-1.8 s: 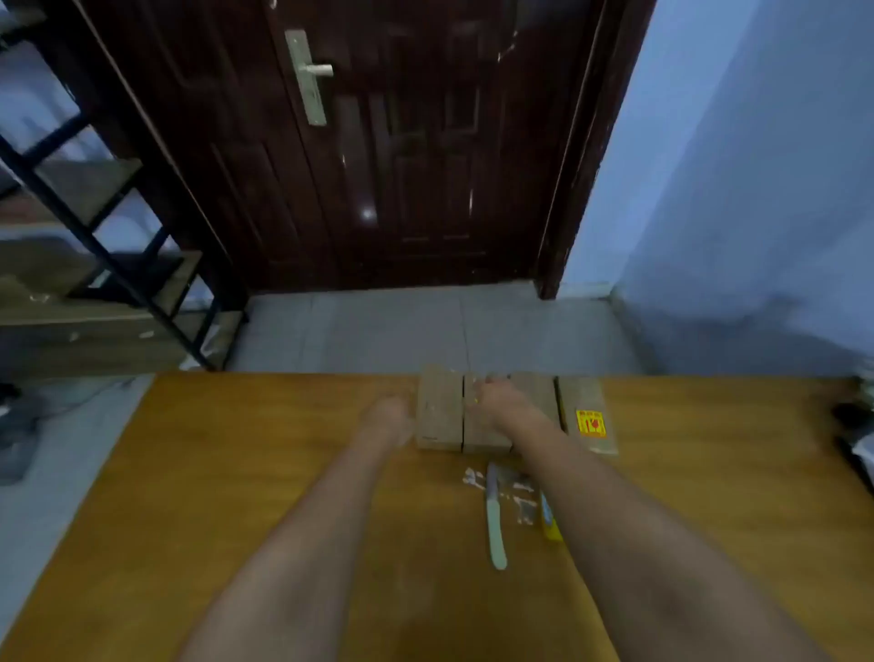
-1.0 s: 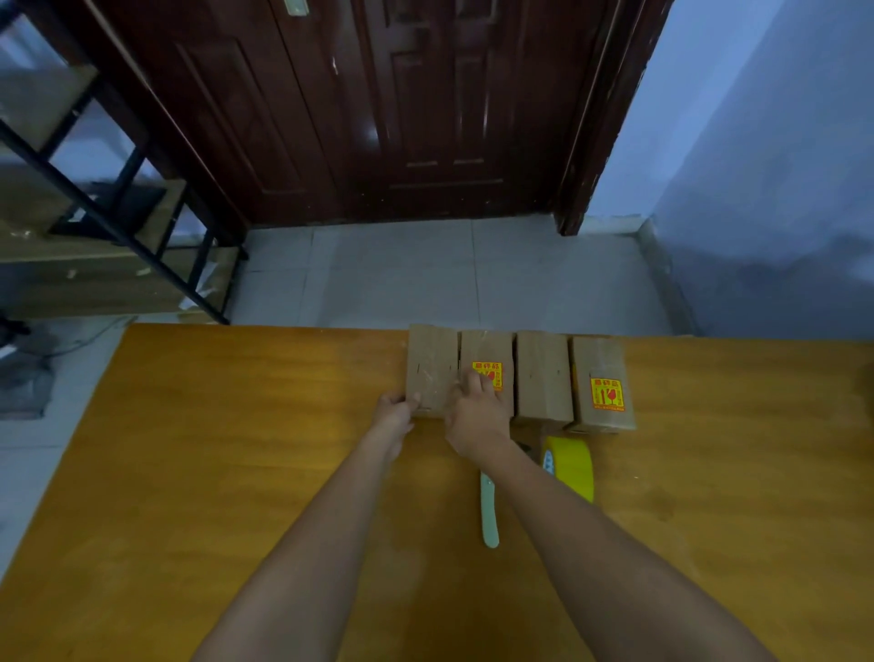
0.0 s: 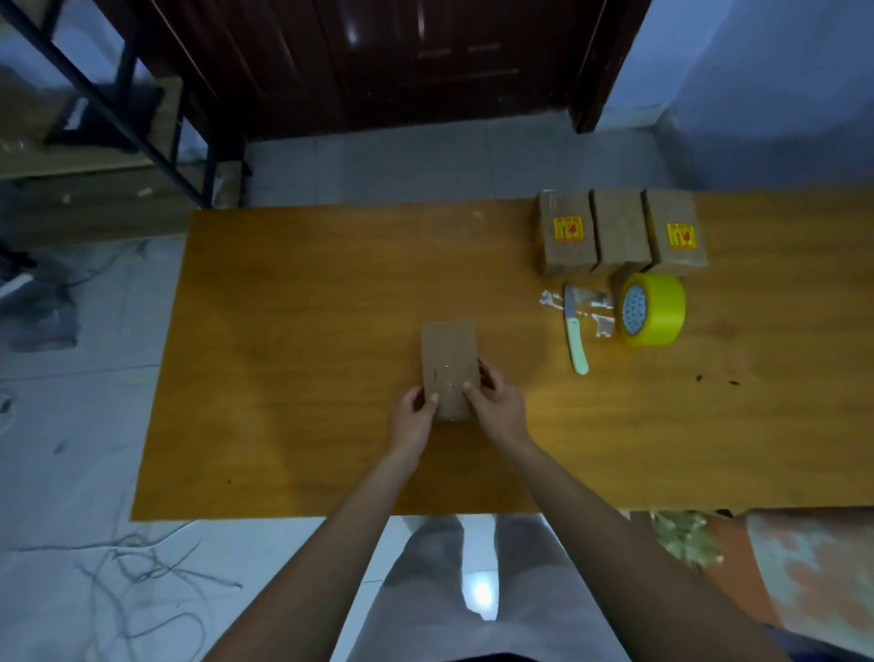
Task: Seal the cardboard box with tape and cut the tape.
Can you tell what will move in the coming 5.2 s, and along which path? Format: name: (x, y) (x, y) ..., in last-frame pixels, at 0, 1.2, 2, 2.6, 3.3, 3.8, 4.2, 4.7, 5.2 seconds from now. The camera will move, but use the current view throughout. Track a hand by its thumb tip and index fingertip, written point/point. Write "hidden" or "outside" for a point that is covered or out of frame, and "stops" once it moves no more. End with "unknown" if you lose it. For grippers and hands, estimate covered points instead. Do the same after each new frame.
cardboard box with white shipping label: (451, 369) (518, 350) (518, 350) (518, 350) (518, 350) (518, 350) (524, 349) (469, 358) (456, 365)
yellow packing tape roll: (653, 308) (649, 310) (690, 368) (622, 388) (599, 347) (589, 344) (589, 344) (541, 356) (524, 358)
left hand: (435, 391)/(433, 386) (492, 371)/(476, 367) (628, 323)/(624, 335) (522, 382)/(521, 382) (472, 364)/(473, 365) (477, 365)/(480, 368) (512, 360)/(487, 346) (508, 395)/(445, 364) (497, 398)/(429, 373)
right hand: (464, 382)/(481, 357) (667, 273)/(659, 289) (703, 350)/(697, 372) (621, 418)/(638, 399) (575, 365)/(587, 334) (563, 364)/(581, 336) (563, 362)/(581, 333) (542, 378)/(528, 338) (522, 378)/(518, 346)

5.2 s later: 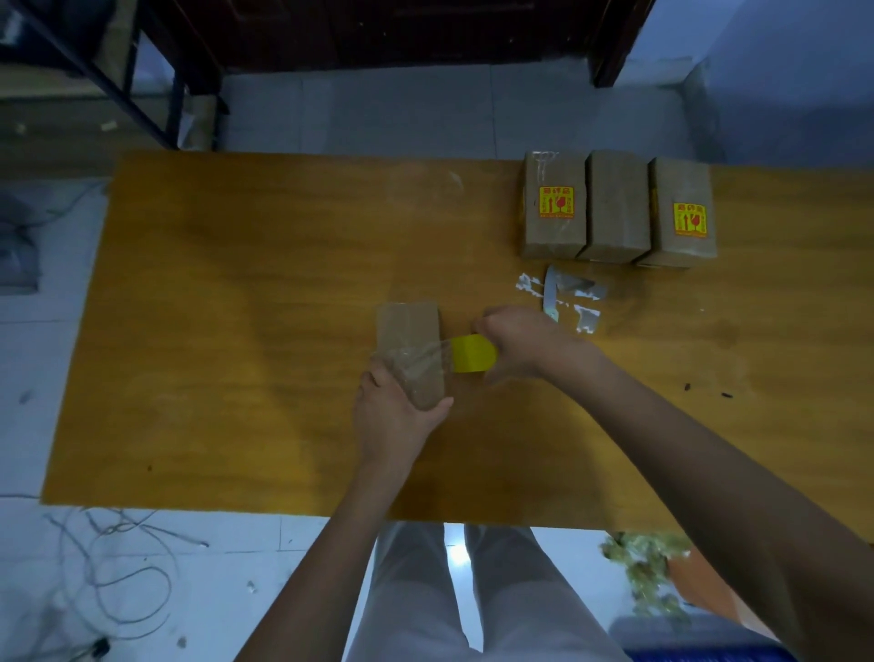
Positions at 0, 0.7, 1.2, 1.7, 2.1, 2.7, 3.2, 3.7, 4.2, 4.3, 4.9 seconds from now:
cardboard box with white shipping label: (411, 355) (416, 357) (415, 358) (418, 358) (421, 358) (401, 361) (390, 361) stops
yellow packing tape roll: (488, 354) (500, 358) (500, 362) (497, 363) (497, 360) (481, 364) (556, 360) (571, 360) (589, 356) stops
left hand: (452, 398)/(378, 363) (452, 400)/(386, 382) (452, 399)/(379, 378) (402, 345)/(364, 335) (427, 301)/(420, 315) (410, 301)/(401, 316) (401, 299)/(389, 316) stops
right hand: (481, 378)/(481, 339) (506, 375)/(505, 339) (508, 373)/(503, 340) (507, 380)/(502, 344) (508, 372)/(504, 339) (504, 383)/(495, 336) (596, 365)/(582, 335) (605, 381)/(604, 337) (600, 390)/(647, 316) (618, 319)/(648, 298) (580, 322)/(586, 296)

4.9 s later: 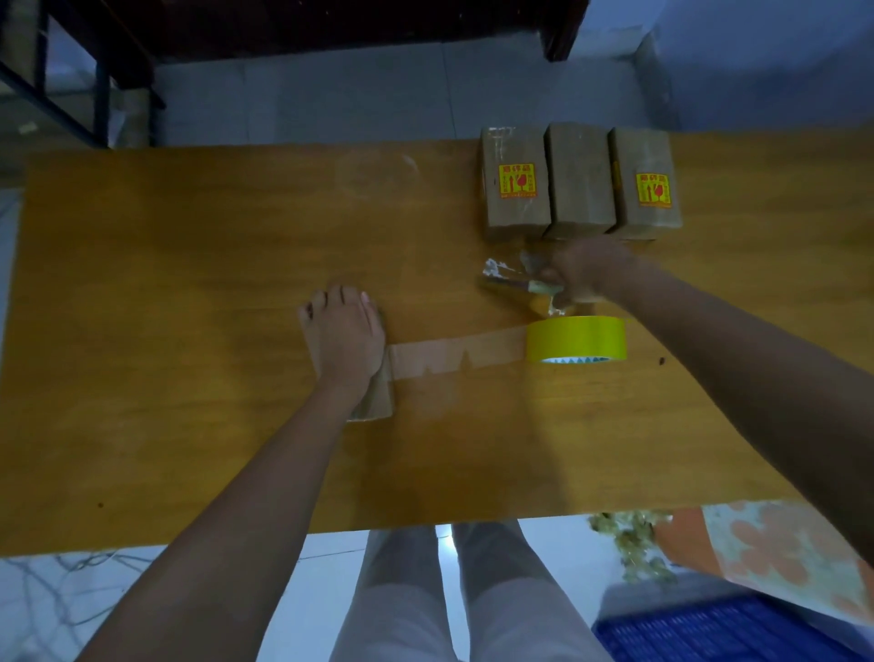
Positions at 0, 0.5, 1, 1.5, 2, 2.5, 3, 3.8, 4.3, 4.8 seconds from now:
knife with pale green handle: (534, 285) (498, 355) (422, 380) (411, 388) (413, 397) (412, 391) (413, 389) (412, 387) (412, 398) (437, 349)
left hand: (360, 296)/(351, 312) (365, 296)/(349, 303) (366, 315)/(346, 313) (368, 316)/(347, 314) (368, 315)/(348, 315) (367, 315)/(347, 316) (367, 314)/(346, 313) (368, 313)/(347, 313) (368, 313)/(347, 312) (357, 311)/(343, 309)
right hand: (551, 305)/(555, 276) (500, 384)/(502, 398) (414, 404)/(420, 413) (401, 414)/(407, 425) (403, 423)/(410, 427) (406, 418)/(412, 422) (406, 416)/(413, 424) (407, 410)/(414, 418) (404, 423)/(413, 426) (424, 381)/(432, 386)

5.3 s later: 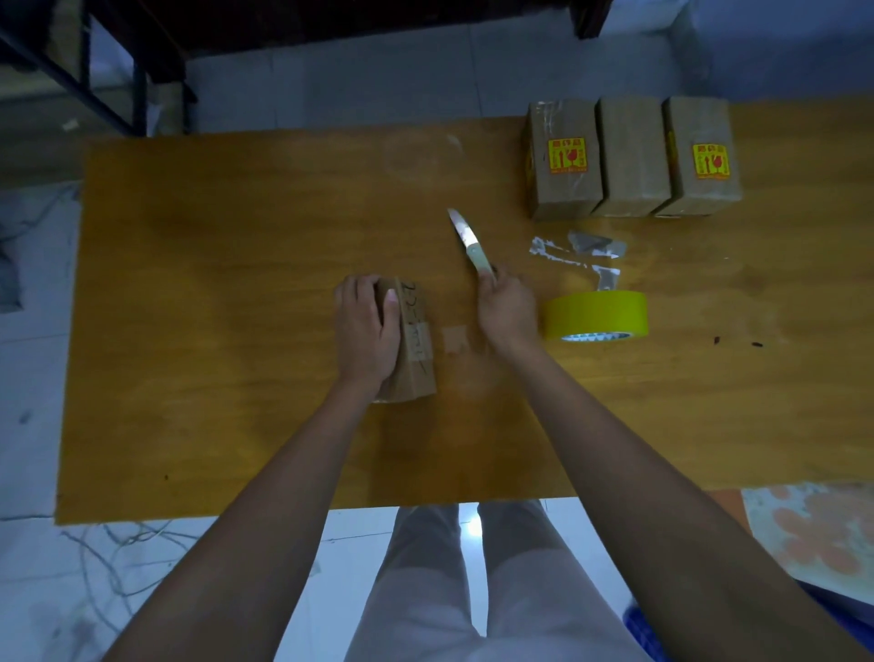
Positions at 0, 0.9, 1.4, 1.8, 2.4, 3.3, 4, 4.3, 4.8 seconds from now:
cardboard box with white shipping label: (399, 338) (393, 339) (396, 339) (424, 307) (489, 290) (515, 269) (516, 283) (508, 283) (491, 322)
left hand: (386, 290)/(379, 285) (383, 290)/(378, 286) (388, 289)/(380, 284) (414, 283)/(391, 279) (446, 269)/(468, 273) (459, 263)/(500, 266) (492, 259)/(488, 282) (464, 261)/(491, 283) (465, 304)/(496, 333)
right hand: (487, 269)/(494, 273) (426, 327)/(411, 364) (426, 320)/(416, 360) (448, 294)/(441, 308) (526, 268)/(504, 319) (558, 246)/(517, 267) (520, 271)/(519, 286) (561, 259)/(522, 303) (522, 306)/(507, 346)

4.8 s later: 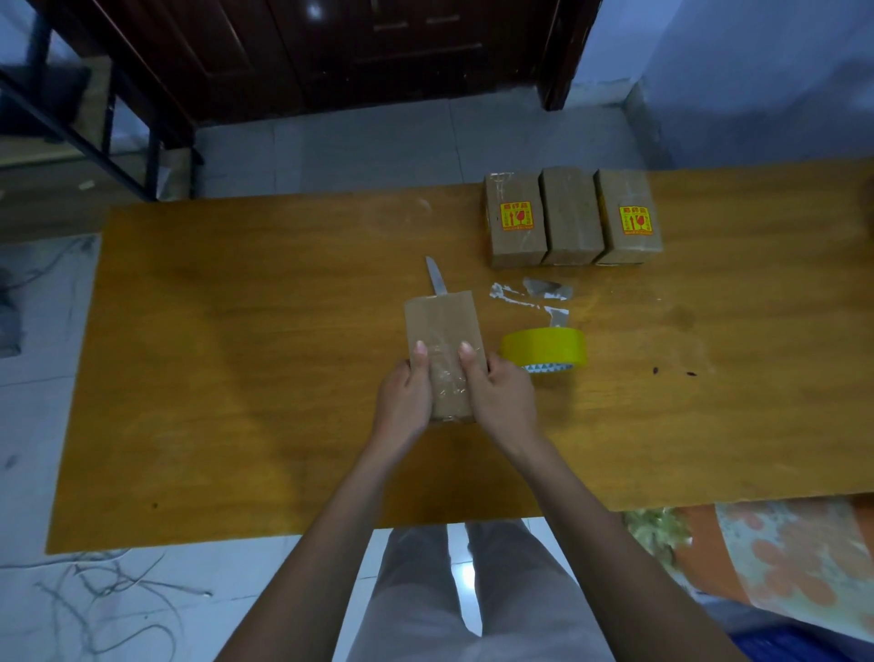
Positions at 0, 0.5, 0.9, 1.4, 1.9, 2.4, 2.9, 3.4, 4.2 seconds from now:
cardboard box with white shipping label: (445, 355) (362, 362) (446, 288) (521, 307) (518, 320) stops
yellow packing tape roll: (544, 349) (537, 351) (516, 389) (496, 399) (493, 400) (502, 408) (566, 383) (650, 331) (619, 320)
left hand: (423, 340)/(453, 365) (337, 348)/(360, 361) (420, 274)/(434, 298) (503, 293)/(494, 323) (418, 333)/(435, 322) (428, 374)/(443, 370) (422, 393)/(434, 384) (472, 354)/(472, 352) (473, 325)/(466, 319)
right hand: (471, 341)/(463, 376) (514, 334)/(542, 332) (487, 398)/(527, 393) (466, 425)/(499, 413) (461, 426)/(495, 417) (471, 429)/(512, 424) (553, 378)/(592, 387) (653, 316)/(665, 335) (622, 303)/(626, 306)

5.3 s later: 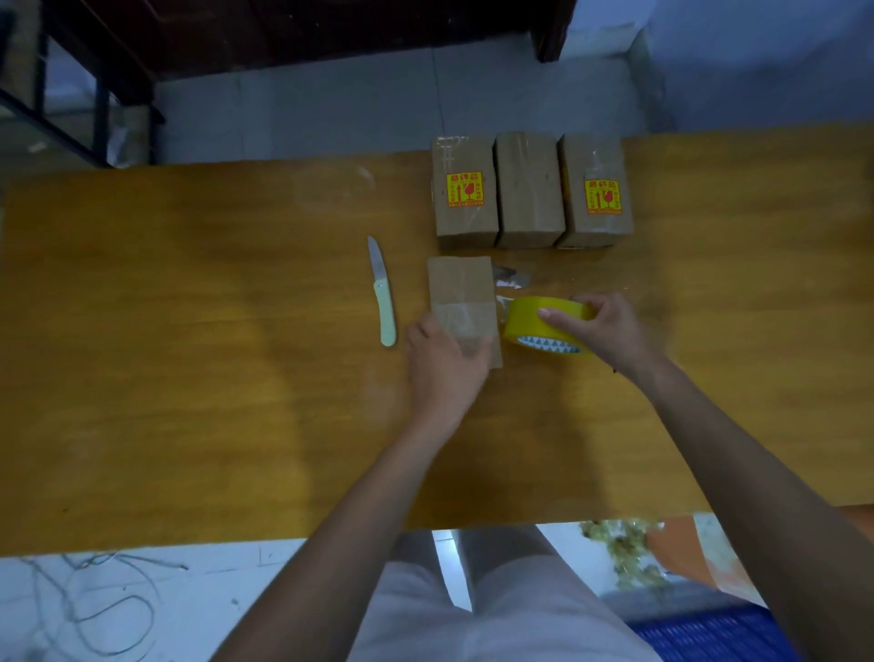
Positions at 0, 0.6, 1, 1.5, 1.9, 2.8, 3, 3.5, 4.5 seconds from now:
cardboard box with white shipping label: (464, 313) (417, 338) (398, 351) (407, 355) (406, 356) (396, 344) (357, 323) (350, 314) hidden
yellow packing tape roll: (549, 325) (509, 352) (491, 359) (492, 359) (537, 356) (542, 354) (558, 320) (535, 320) (480, 322)
left hand: (484, 338)/(435, 318) (453, 385)/(383, 351) (440, 395)/(350, 340) (414, 309)/(407, 314) (414, 306)/(407, 310) (444, 384)/(359, 340) (412, 367)/(319, 319) (357, 364)/(333, 318) unknown
right hand: (540, 310)/(555, 320) (504, 344)/(516, 331) (478, 390)/(498, 336) (501, 379)/(503, 340) (566, 383)/(553, 332) (564, 368)/(560, 317) (585, 342)/(577, 286) (560, 339)/(557, 290) (495, 339)/(498, 284)

